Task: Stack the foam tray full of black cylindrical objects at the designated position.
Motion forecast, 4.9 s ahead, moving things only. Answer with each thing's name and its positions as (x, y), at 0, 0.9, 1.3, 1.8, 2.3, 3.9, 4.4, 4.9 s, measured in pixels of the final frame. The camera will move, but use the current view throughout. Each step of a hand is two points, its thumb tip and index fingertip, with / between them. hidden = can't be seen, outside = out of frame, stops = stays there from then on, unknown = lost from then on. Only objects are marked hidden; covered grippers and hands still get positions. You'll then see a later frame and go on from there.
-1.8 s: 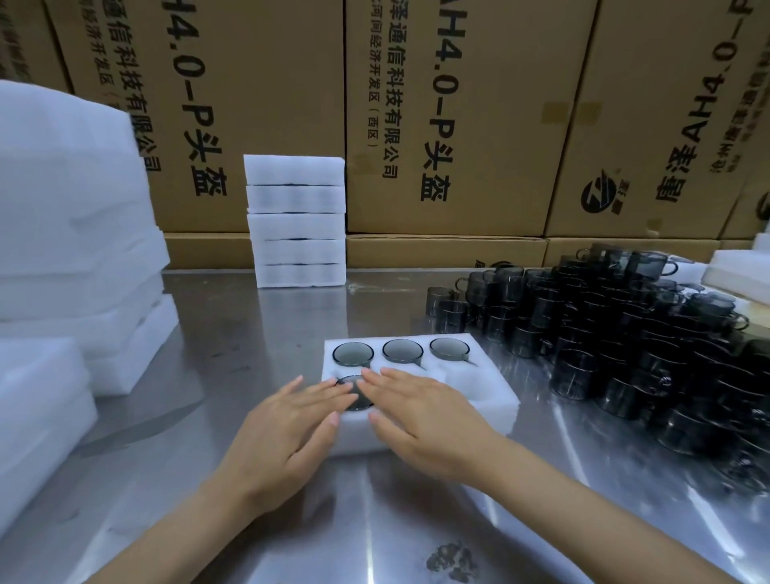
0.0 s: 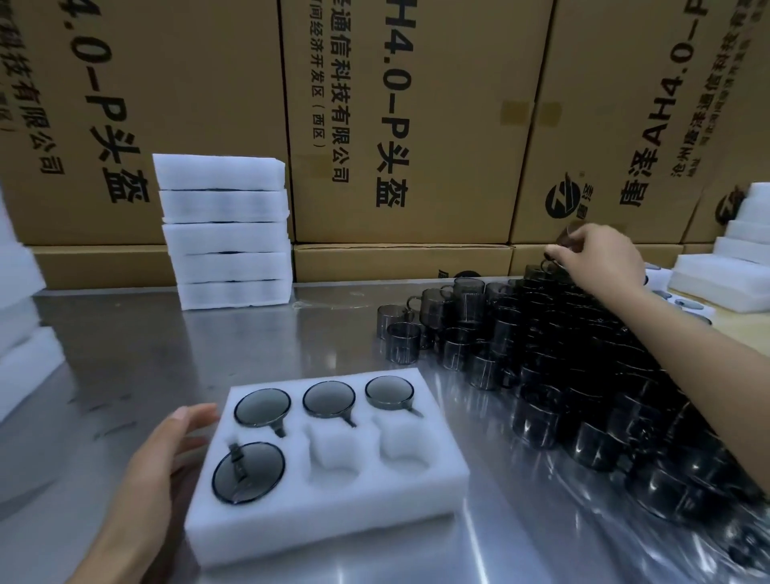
black glass cup: (573, 244) (221, 488) (306, 463) (310, 456) (315, 474) (333, 455) stops
black glass cup: hidden hidden hidden hidden (610, 294) hidden (554, 294) (517, 274)
left hand: (182, 407)/(227, 410) (317, 476)/(279, 361) (310, 479)/(289, 345) (306, 519)/(289, 409) (317, 537)/(330, 421) unknown
right hand: (546, 243)/(567, 243) (282, 413)/(294, 400) (306, 445)/(330, 387) (291, 464)/(309, 401) (327, 493)/(312, 433) unknown

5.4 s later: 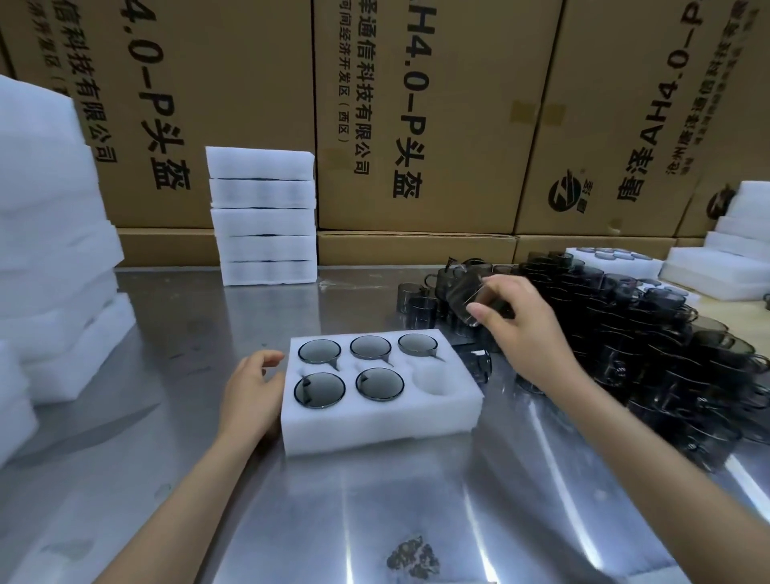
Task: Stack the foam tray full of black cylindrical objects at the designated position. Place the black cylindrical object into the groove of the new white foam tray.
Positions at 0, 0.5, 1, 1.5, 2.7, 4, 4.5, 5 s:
white foam tray: (379, 390) (379, 390) (379, 390) (379, 390) (349, 363) (251, 131) stops
black glass cup: (319, 390) (319, 390) (319, 390) (319, 390) (288, 359) hidden hidden hidden
black glass cup: (379, 384) (379, 384) (379, 384) (379, 384) (347, 356) hidden hidden hidden
black glass cup: (472, 296) (440, 362) (436, 371) (433, 380) (394, 345) hidden hidden hidden
left hand: (290, 366)/(286, 355) (291, 334)/(310, 318) (372, 367)/(392, 363) (426, 418)/(433, 359) (286, 404)/(282, 344) (220, 132)/(203, 118) (230, 151)/(203, 140) (309, 300)/(275, 261)
right hand: (470, 304)/(475, 310) (425, 362)/(439, 365) (421, 378)/(430, 377) (430, 394)/(417, 350) (405, 353)/(413, 356) (298, 148)/(306, 129) (296, 162)/(323, 149) (349, 322)/(346, 319)

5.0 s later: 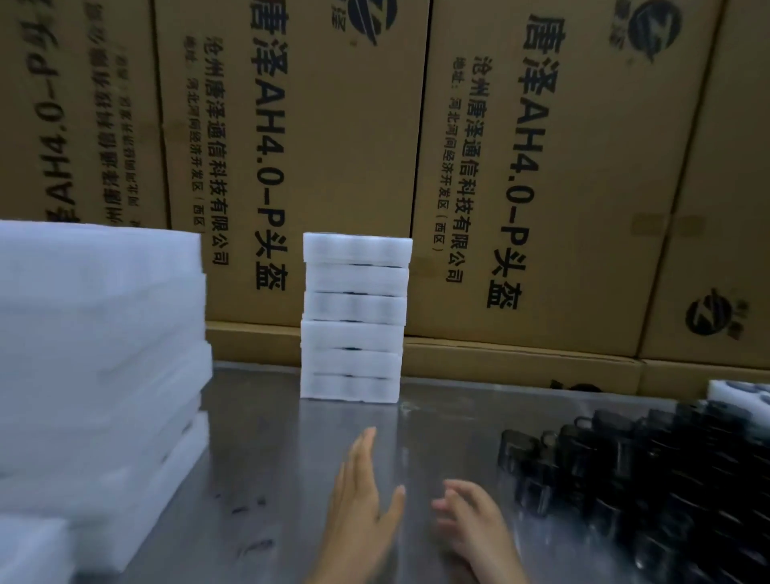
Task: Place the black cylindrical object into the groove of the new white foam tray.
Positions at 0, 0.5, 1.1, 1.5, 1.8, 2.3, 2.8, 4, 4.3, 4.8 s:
white foam tray: (30, 548) (30, 548) outside outside outside outside outside stops
left hand: (400, 474)/(365, 420) outside outside outside outside outside outside outside outside/(443, 568) outside/(389, 562)
right hand: (447, 504)/(440, 493) outside outside outside outside outside outside outside outside/(418, 566) outside/(392, 519)

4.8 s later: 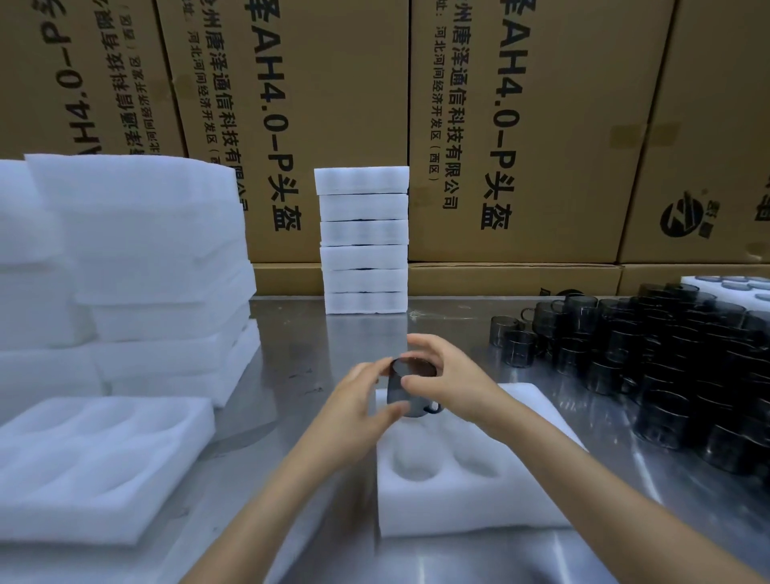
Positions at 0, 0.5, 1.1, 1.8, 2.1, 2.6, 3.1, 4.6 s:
black glass cup: (413, 385) (409, 400) stops
black glass cup: (519, 348) (519, 348) (519, 348) (518, 352) (520, 360) (490, 353) (483, 363) (461, 403)
left hand: (409, 399)/(403, 351) (404, 416)/(397, 368) (389, 385)/(407, 377) (357, 377)/(379, 386) (362, 374)/(380, 384) (442, 373)/(434, 333) (493, 384)/(468, 338) (450, 430)/(452, 390)
right hand: (400, 380)/(404, 338) (393, 399)/(397, 348) (410, 413)/(402, 384) (507, 358)/(514, 340) (507, 355)/(521, 366) (511, 361)/(503, 362) (462, 355)/(471, 333) (476, 419)/(457, 389)

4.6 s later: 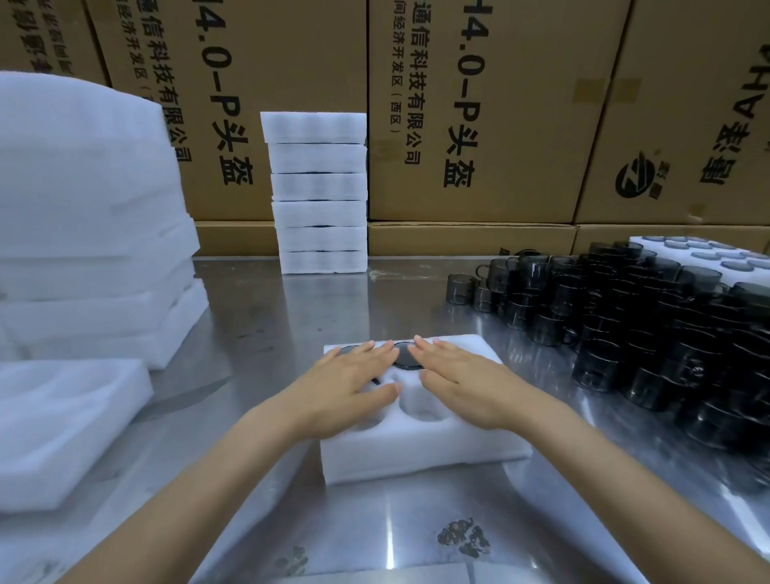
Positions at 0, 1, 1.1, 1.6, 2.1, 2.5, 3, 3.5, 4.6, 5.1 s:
black glass cup: hidden (534, 365) (536, 365) (532, 349) (467, 339) (462, 341) (465, 352) stops
black glass cup: hidden hidden hidden hidden hidden hidden (550, 330) (550, 330) (552, 325) (414, 336)
left hand: (395, 381)/(400, 343) (341, 393)/(344, 338) (342, 393)/(344, 338) (338, 393)/(343, 338) (337, 391)/(344, 337) (340, 391)/(347, 337) (447, 368)/(461, 323) (451, 373)/(461, 343) (286, 351)/(307, 353) (298, 358)/(317, 361)
right hand: (421, 370)/(406, 342) (526, 357)/(526, 335) (544, 364)/(527, 337) (514, 351)/(535, 316) (455, 344)/(460, 298) (449, 353)/(446, 305) (491, 357)/(459, 324) (489, 364)/(456, 341) (544, 301)/(569, 309) (414, 346)/(423, 349)

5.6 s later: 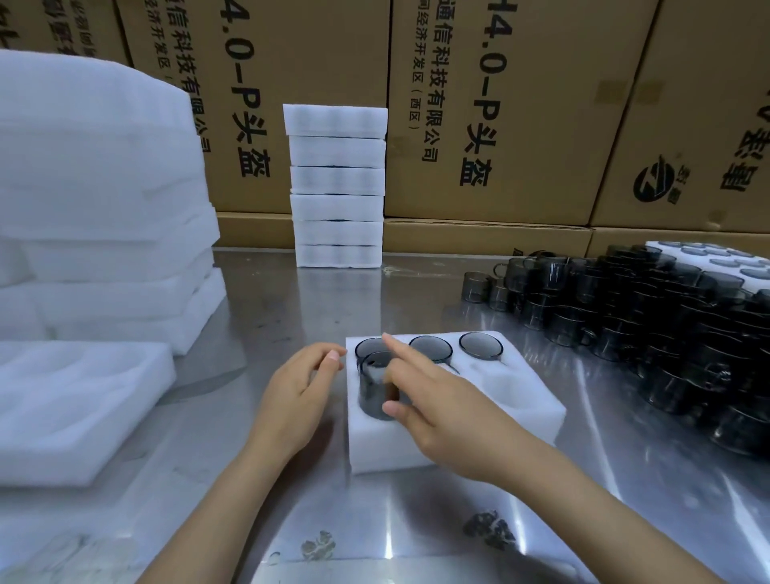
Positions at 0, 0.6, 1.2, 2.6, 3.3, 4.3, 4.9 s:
black glass cup: (380, 385) (384, 401) stops
black glass cup: (537, 312) (537, 312) (537, 312) (456, 380) (451, 384) (449, 391) (449, 391)
black glass cup: hidden hidden hidden hidden (580, 323) (591, 328) (565, 352)
left hand: (331, 356)/(350, 356) (360, 397)/(388, 373) (326, 337)/(358, 337) (333, 343)/(361, 345) (410, 370)/(426, 349) (326, 346)/(354, 337) (338, 344)/(372, 343)
right hand: (387, 398)/(398, 401) (384, 425)/(375, 369) (519, 326)/(524, 303) (439, 380)/(434, 344) (460, 395)/(445, 330) (581, 325)/(580, 311) (547, 346)/(572, 358)

